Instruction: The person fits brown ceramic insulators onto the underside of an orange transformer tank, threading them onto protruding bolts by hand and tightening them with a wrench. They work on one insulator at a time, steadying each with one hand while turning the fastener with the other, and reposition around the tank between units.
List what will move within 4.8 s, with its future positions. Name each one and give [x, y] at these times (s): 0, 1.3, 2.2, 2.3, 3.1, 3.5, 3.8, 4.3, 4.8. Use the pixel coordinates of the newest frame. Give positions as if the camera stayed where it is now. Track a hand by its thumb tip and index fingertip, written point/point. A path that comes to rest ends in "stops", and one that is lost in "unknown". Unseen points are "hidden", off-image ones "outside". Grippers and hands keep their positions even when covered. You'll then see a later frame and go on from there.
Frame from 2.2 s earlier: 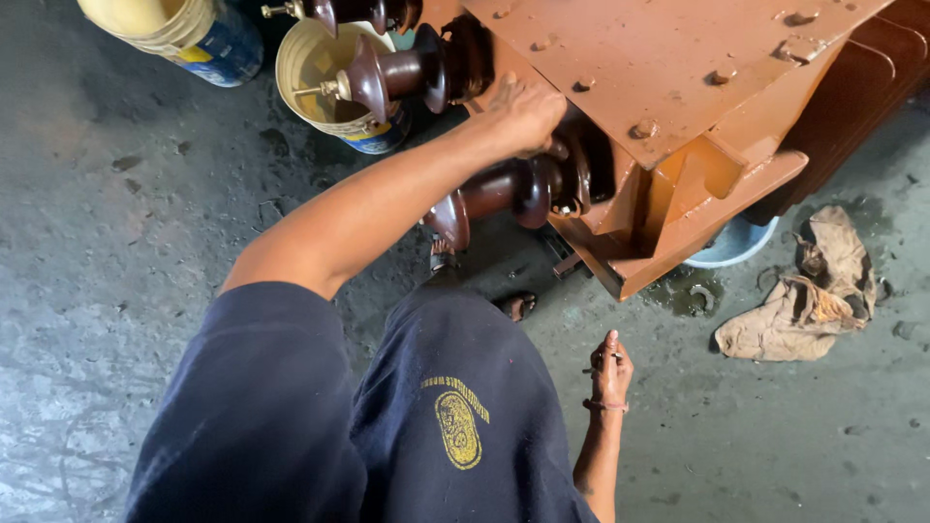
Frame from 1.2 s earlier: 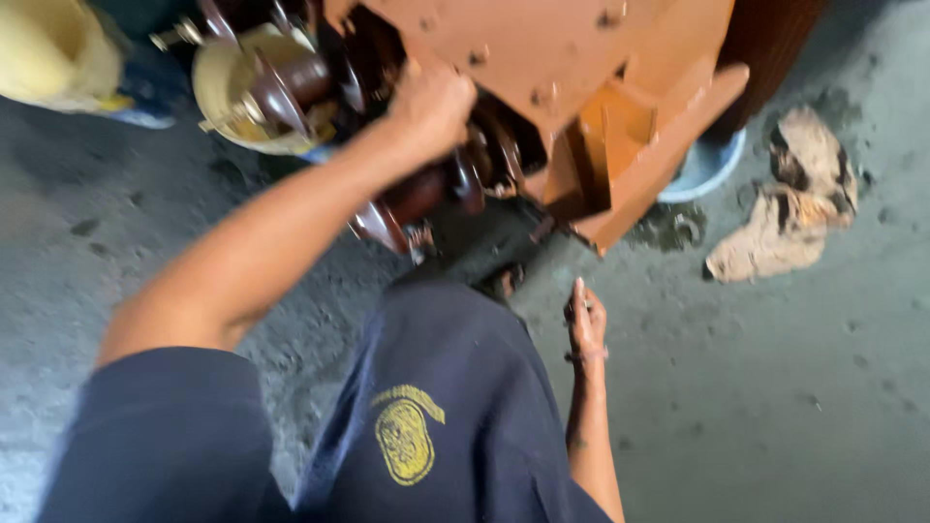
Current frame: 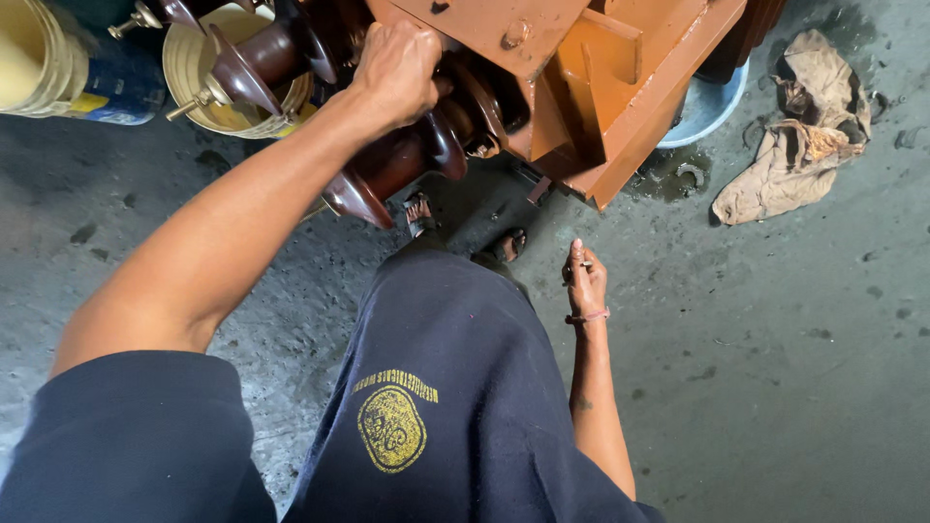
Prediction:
steel wrench: [578, 269] [526, 199] [507, 177] [463, 145] [531, 195] [353, 72] [526, 179] [496, 170] [475, 215]
left hand: [429, 81]/[416, 70] [436, 108]/[435, 94] [450, 110]/[446, 93] [449, 108]/[447, 94] [445, 106]/[449, 95] [424, 88]/[430, 70] [447, 111]/[453, 89] [441, 114]/[453, 92] [446, 100]/[405, 81]
right hand: [580, 243]/[573, 270] [590, 226]/[556, 228] [585, 190]/[525, 192] [525, 145]/[477, 173] [607, 240]/[548, 230] [358, 53]/[370, 50] [617, 220]/[549, 223] [510, 169]/[479, 176] [505, 218]/[467, 219]

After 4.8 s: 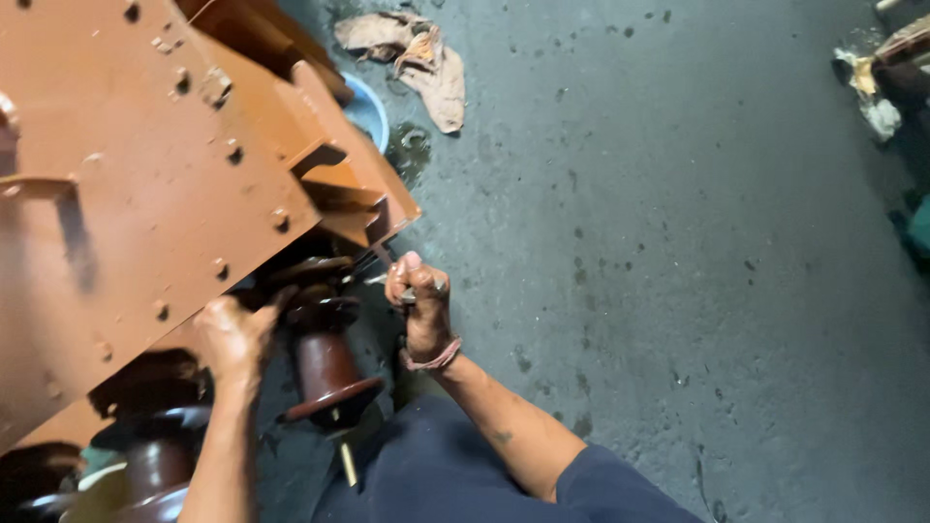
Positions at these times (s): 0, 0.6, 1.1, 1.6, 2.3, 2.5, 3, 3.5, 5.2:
steel wrench: [403, 289] [466, 275] [463, 273] [467, 259] [451, 261] [459, 262] [462, 251] [432, 239] hidden
left hand: [280, 303]/[247, 335] [233, 319]/[210, 342] [253, 317]/[215, 308] [267, 281]/[255, 291] [266, 284]/[264, 287] [228, 296]/[238, 314] [261, 275]/[264, 274] [276, 235]/[278, 234] outside
right hand: [415, 264]/[403, 299] [485, 243]/[470, 274] [475, 242]/[466, 275] [483, 218]/[479, 251] [478, 205]/[470, 248] [486, 209]/[477, 249] [485, 196]/[477, 236] [449, 178]/[444, 219] unknown

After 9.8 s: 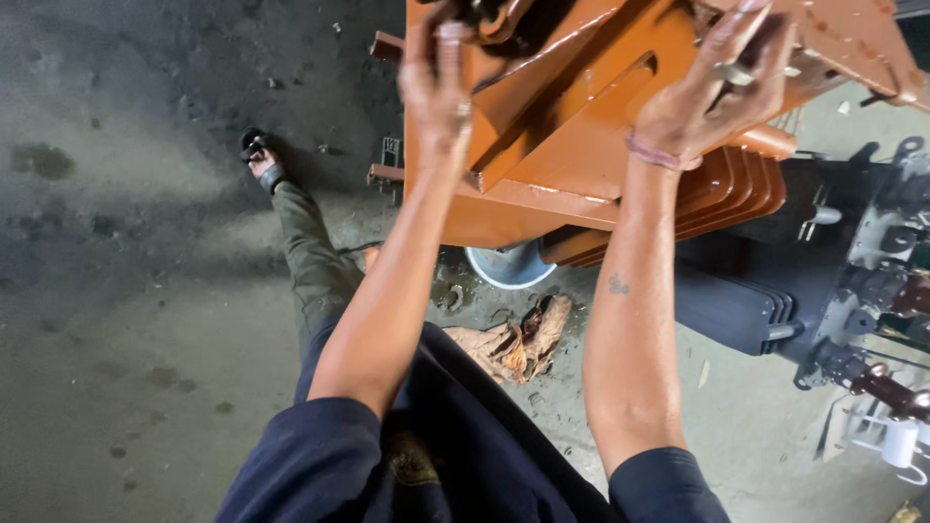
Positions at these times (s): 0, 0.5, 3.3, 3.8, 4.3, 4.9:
left hand: [456, 26]/[449, 6] [500, 25]/[490, 20] unknown
right hand: [749, 16]/[737, 3] [736, 33]/[750, 2] unknown

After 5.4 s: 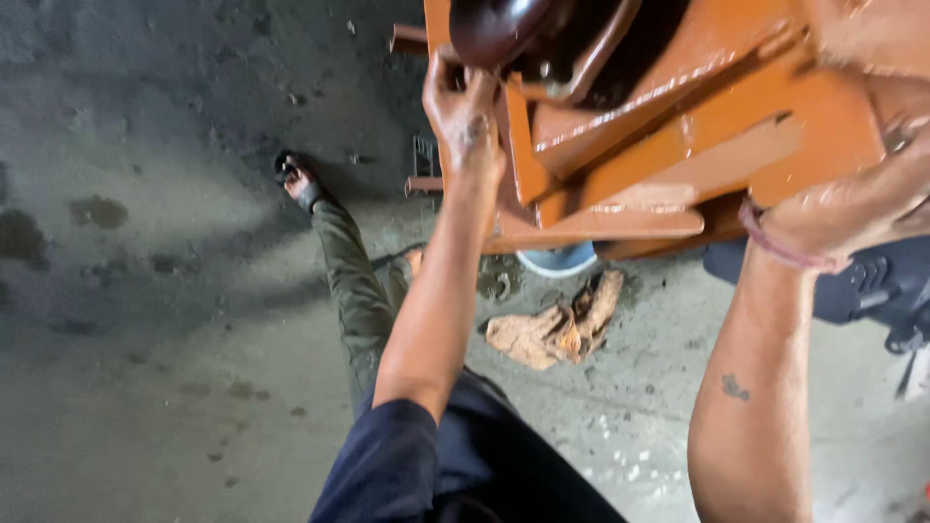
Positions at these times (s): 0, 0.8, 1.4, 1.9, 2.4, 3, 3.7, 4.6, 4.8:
steel wrench: hidden hidden hidden [904, 133] [896, 136] [891, 142] [879, 148] [906, 173] [898, 176]
left hand: [488, 60]/[470, 53] [484, 57]/[465, 66] [485, 40]/[471, 50] [500, 27]/[485, 25] [503, 34]/[489, 29] [494, 33]/[485, 37] [487, 43]/[471, 52] [488, 53]/[474, 58] [484, 66]/[470, 54]
right hand: [913, 116]/[834, 92] outside/[881, 158] [906, 125]/[882, 119] outside outside outside/[891, 112] outside outside/[888, 144] [923, 130]/[867, 134]

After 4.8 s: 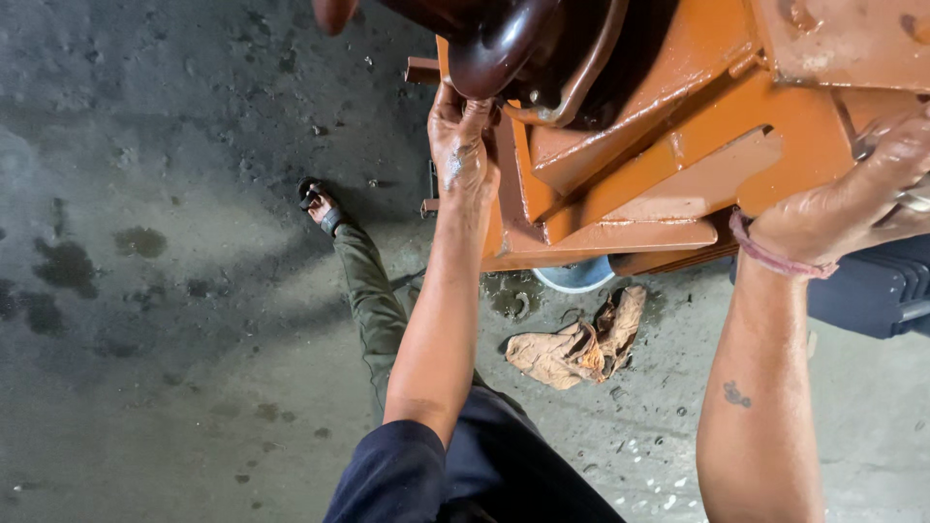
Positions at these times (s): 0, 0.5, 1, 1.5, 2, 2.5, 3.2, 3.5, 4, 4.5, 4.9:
steel wrench: [892, 180] [867, 154] [849, 166] [834, 177] [822, 185] [669, 192] [469, 200] [449, 194] [393, 204] [394, 221] hidden
left hand: [486, 94]/[473, 83] [472, 93]/[465, 89] [484, 104]/[476, 74] [467, 101]/[465, 75] [444, 113]/[453, 85] [432, 88]/[443, 88] [418, 99]/[427, 114] [409, 92]/[415, 114] [410, 44]/[412, 77] [448, 32]/[454, 42] [425, 27]/[413, 27]
right hand: [910, 135]/[859, 141] [859, 149]/[857, 123] [823, 158]/[815, 123] [810, 143]/[815, 113] [779, 165]/[808, 150] [800, 254]/[801, 251] [497, 211]/[480, 210] [481, 192]/[460, 191] [443, 192]/[421, 188] [400, 204]/[389, 217] [274, 83]/[273, 75]

